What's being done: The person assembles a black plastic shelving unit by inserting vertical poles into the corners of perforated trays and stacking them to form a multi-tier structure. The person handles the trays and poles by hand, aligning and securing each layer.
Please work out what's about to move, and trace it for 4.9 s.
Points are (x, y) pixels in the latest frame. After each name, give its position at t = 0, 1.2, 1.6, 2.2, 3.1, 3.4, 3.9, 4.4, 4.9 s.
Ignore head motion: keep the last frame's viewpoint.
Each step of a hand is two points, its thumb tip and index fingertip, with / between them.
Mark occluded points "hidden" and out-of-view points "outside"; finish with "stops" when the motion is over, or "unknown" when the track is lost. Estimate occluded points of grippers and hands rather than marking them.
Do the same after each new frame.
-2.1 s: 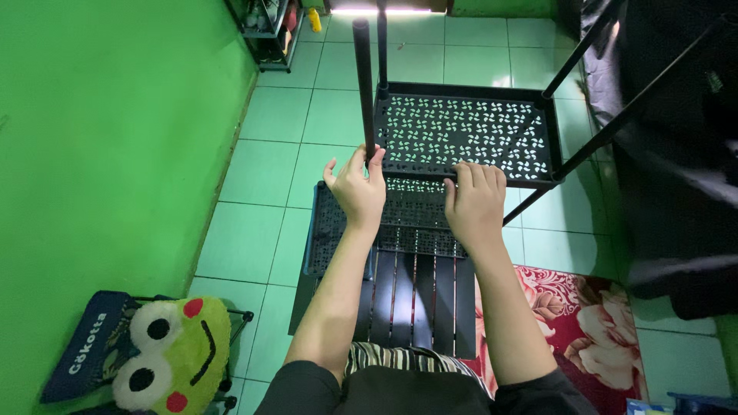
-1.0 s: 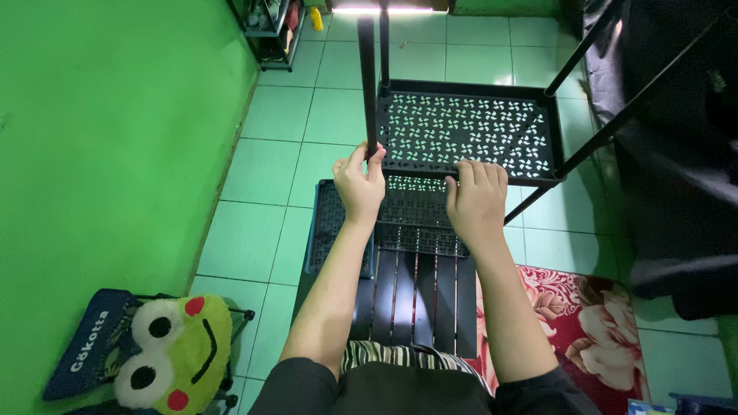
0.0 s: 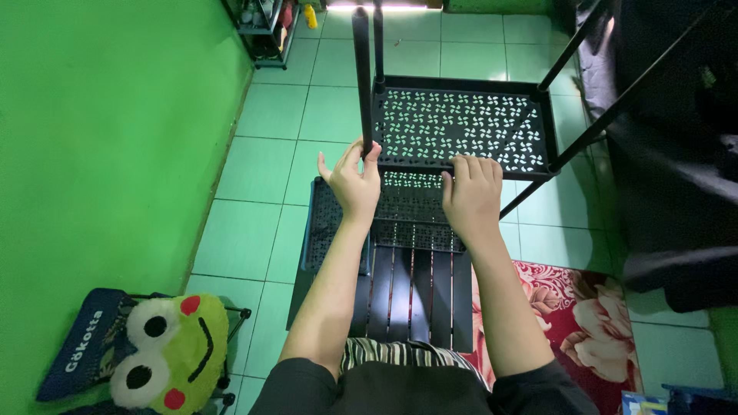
black perforated tray: (326, 224) (326, 224) (326, 224) (374, 208) (341, 176) stops
black plastic pole: (364, 83) (384, 89) stops
left hand: (378, 147)/(373, 146) (378, 159)/(366, 143) (327, 199)/(308, 183) (329, 247)/(320, 235) (345, 223)/(328, 194) (336, 217)/(333, 193) (336, 217)/(335, 200) (338, 215)/(338, 193) (321, 201)/(326, 194)
right hand: (446, 173)/(453, 160) (445, 184)/(454, 159) (449, 222)/(459, 218) (400, 255)/(407, 262) (384, 251)/(385, 246) (382, 247)/(384, 241) (381, 246)/(385, 238) (382, 246)/(386, 239) (395, 238)/(408, 234)

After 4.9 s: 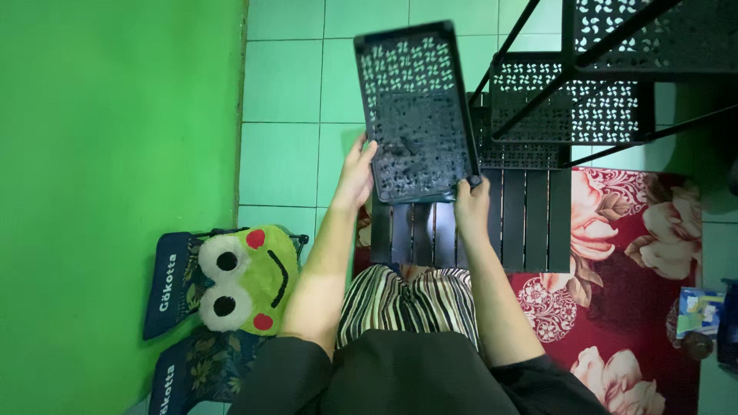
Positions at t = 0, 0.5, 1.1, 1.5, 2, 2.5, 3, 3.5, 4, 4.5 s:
black perforated tray: (416, 112) (420, 119) (406, 117) (369, 106) (355, 114) (342, 104) (318, 87) outside hidden hidden
small black plastic connectors: (398, 146) (394, 157) (402, 164) (448, 155) (447, 188) (446, 196) (445, 210) (442, 241) stops
left hand: (373, 139)/(376, 126) (379, 154)/(380, 138) (369, 155)/(369, 139) (339, 147)/(340, 132) (330, 157)/(327, 141) (350, 154)/(329, 139) (298, 155)/(311, 126) (82, 210)/(84, 69) unknown
right hand: (467, 177)/(482, 170) (391, 182)/(393, 144) (403, 169)/(401, 155) (458, 141)/(455, 147) (450, 173)/(446, 175) (432, 172)/(435, 157) (410, 161)/(397, 139) (531, 89)/(527, 12) unknown

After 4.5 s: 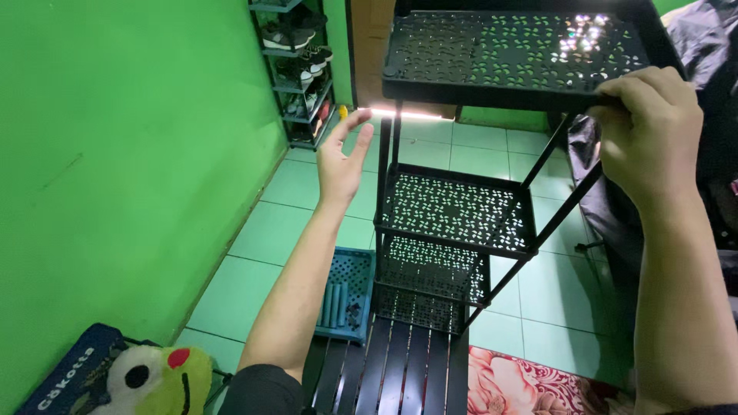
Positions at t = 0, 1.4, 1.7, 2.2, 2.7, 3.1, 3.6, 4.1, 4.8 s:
black perforated tray: (525, 54) (508, 82) (507, 82) (508, 84) (501, 81) (503, 83) (502, 83) stops
left hand: (370, 129)/(367, 115) (390, 134)/(386, 118) (395, 119)/(375, 74) (397, 113)/(393, 97) (386, 104)/(382, 94) stops
right hand: (611, 119)/(611, 109) (577, 132)/(584, 120) (575, 129)/(584, 118) (646, 127)/(669, 102) (589, 147)/(655, 118) (603, 143)/(657, 114) (603, 143)/(656, 112) (603, 146)/(649, 112) (596, 151)/(644, 115)

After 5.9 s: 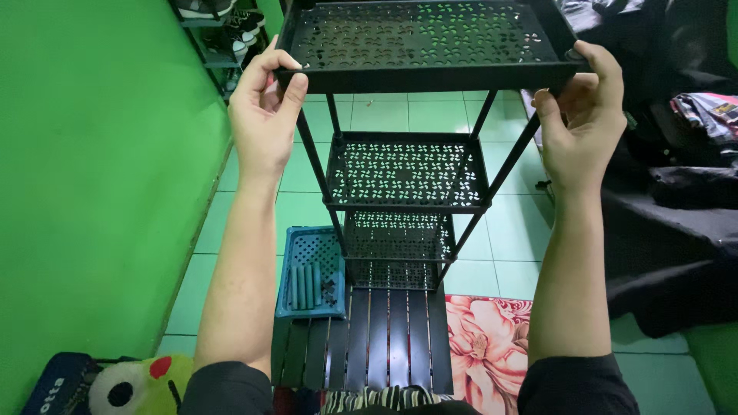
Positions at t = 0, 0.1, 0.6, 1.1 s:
black perforated tray: (424, 36) (423, 36) (422, 32) (426, 58)
left hand: (303, 77)/(295, 69) (303, 77)/(294, 72) (311, 105)/(275, 53) (313, 174)/(260, 110)
right hand: (541, 95)/(577, 53) (541, 96)/(576, 54) (545, 89)/(570, 47) (535, 123)/(591, 75)

